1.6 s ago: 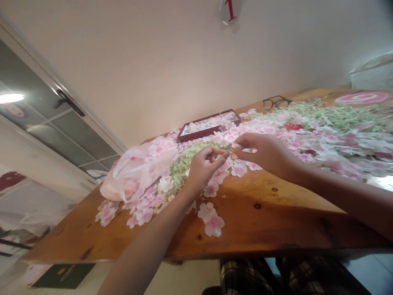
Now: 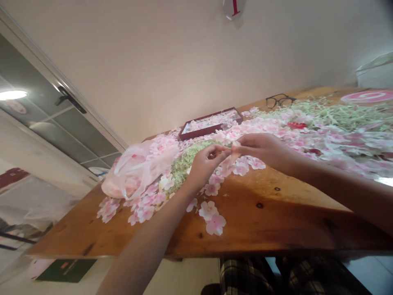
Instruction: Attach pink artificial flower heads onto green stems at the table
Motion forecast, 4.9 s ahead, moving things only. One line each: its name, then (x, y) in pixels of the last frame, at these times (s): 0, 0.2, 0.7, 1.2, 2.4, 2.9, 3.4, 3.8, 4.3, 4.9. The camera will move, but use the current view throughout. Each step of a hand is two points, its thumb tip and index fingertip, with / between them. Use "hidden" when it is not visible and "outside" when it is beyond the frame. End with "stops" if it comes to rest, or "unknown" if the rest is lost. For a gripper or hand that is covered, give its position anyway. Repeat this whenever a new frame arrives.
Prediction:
pink flower sprig: (235, 151) (237, 149) (232, 158) (232, 160) (226, 117) hidden hidden hidden hidden hidden
left hand: (230, 151)/(230, 152) (223, 148)/(225, 147) (231, 155)/(229, 151) (231, 152)/(228, 145) (240, 177)/(239, 177) (239, 176)/(239, 176) stops
right hand: (233, 147)/(240, 155) (239, 142)/(240, 149) (234, 156)/(232, 154) (235, 154)/(233, 152) (223, 109)/(223, 112) (260, 87)/(262, 85) outside outside outside (304, 114)/(293, 120)

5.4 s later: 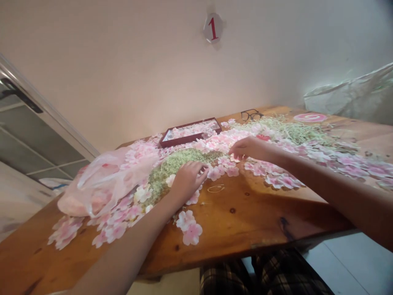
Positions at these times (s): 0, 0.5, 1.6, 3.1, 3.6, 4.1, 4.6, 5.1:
pink flower head: hidden (229, 161) (220, 167) (211, 168) (206, 167) (207, 166) stops
flat pink petal layer: hidden hidden hidden hidden (222, 173) (221, 183) stops
left hand: (208, 170)/(207, 170) (212, 176)/(208, 174) (218, 172)/(217, 171) (209, 168)/(206, 169) (205, 166)/(201, 167) (206, 166)/(203, 168) (207, 167)/(203, 168) (209, 168)/(205, 170)
right hand: (233, 152)/(231, 158) (233, 164)/(233, 162) (225, 164)/(231, 165) (221, 167)/(218, 168) (215, 164)/(214, 166) (217, 165)/(217, 164) (217, 165)/(211, 168) (214, 170)/(211, 166)

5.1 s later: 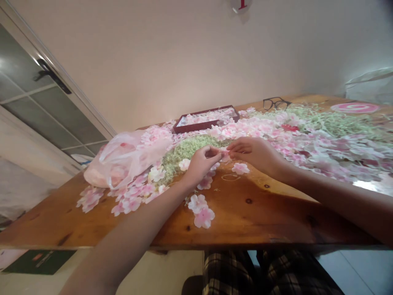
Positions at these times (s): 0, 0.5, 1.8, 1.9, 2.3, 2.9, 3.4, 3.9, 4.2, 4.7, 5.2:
thin green forked stem: (230, 178) (230, 178) (230, 178) (230, 178) (230, 178) (228, 162) (225, 155) stops
pink flower head: (225, 154) (226, 155) (230, 152) (230, 152) (234, 149) (235, 148) (232, 149) stops
left hand: (225, 153)/(220, 156) (229, 154)/(224, 156) (227, 152)/(227, 153) (227, 152)/(227, 153) (230, 153)/(229, 152) (227, 158)/(229, 158) (226, 151)/(225, 149) stops
right hand: (230, 156)/(228, 152) (231, 155)/(229, 151) (230, 153)/(230, 157) (230, 153)/(230, 156) (234, 148)/(237, 155) (234, 146)/(240, 153) (232, 147)/(234, 154) (229, 149)/(235, 157) stops

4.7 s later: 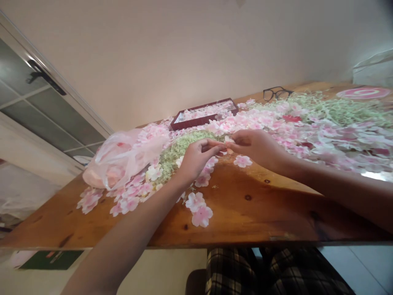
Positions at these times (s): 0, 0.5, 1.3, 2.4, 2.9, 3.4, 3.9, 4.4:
thin green forked stem: (223, 150) (224, 150) (226, 169) (229, 186) stops
pink flower head: (229, 145) (230, 145) (235, 168) (243, 186) stops
pink flower head: hidden hidden hidden hidden (244, 132) (233, 138) (233, 143) (221, 149)
left hand: (224, 146)/(224, 147) (225, 146)/(224, 147) (231, 165)/(231, 167) (219, 148)/(218, 155) (215, 145)/(214, 152) (219, 150)/(216, 149) (209, 140)/(208, 140) (217, 143)/(213, 150)
right hand: (227, 145)/(232, 151) (226, 144)/(232, 150) (245, 142)/(249, 143) (255, 131)/(259, 128) (247, 132)/(246, 134) (237, 137)/(239, 138) (237, 139)/(240, 145) (225, 147)/(224, 152)

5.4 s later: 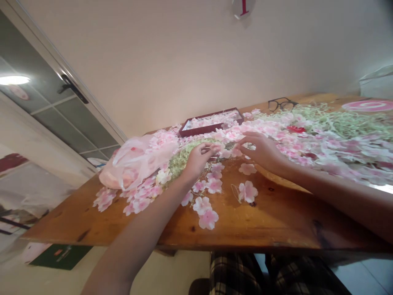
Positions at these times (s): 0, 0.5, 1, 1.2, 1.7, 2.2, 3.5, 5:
pink flower head: (225, 152) (233, 153) (227, 150) (228, 151) (223, 151) (219, 152) (226, 151) (236, 146)
left hand: (219, 147)/(218, 147) (232, 155)/(232, 155) (227, 152)/(224, 147) (226, 152)/(224, 151) (219, 150)/(216, 150) (214, 148)/(212, 149) (224, 150)/(226, 150) (234, 189)/(241, 185)
right hand: (241, 146)/(238, 150) (235, 153)/(234, 155) (229, 151)/(234, 157) (231, 151)/(235, 158) (237, 149)/(235, 152) (235, 152)/(234, 154) (228, 151)/(231, 147) (237, 144)/(238, 148)

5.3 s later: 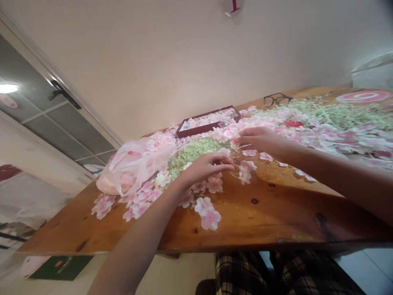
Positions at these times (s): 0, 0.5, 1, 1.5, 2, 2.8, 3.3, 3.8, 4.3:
thin green forked stem: (234, 171) (224, 151) (225, 152) (225, 150) (236, 178) stops
pink flower head: (245, 174) hidden hidden hidden (242, 186) stops
pink flower head: (235, 142) (231, 148) (230, 149) (230, 149) (252, 177) stops
pink and cream flower head: hidden hidden hidden hidden hidden (239, 144) (220, 151) (224, 156) (227, 153)
left hand: (235, 168)/(236, 171) (224, 148)/(224, 152) (225, 151)/(222, 154) (224, 150)/(223, 153) (243, 170)/(246, 175) (224, 149)/(225, 151) (222, 151)/(219, 148) (223, 152)/(223, 155) (222, 151)/(220, 156)
right hand: (236, 140)/(239, 146) (230, 148)/(234, 152) (228, 149)/(231, 152) (231, 143)/(234, 148) (250, 149)/(253, 147) (240, 143)/(242, 138) (236, 143)/(238, 145) (228, 155)/(233, 157) (225, 157)/(234, 160)

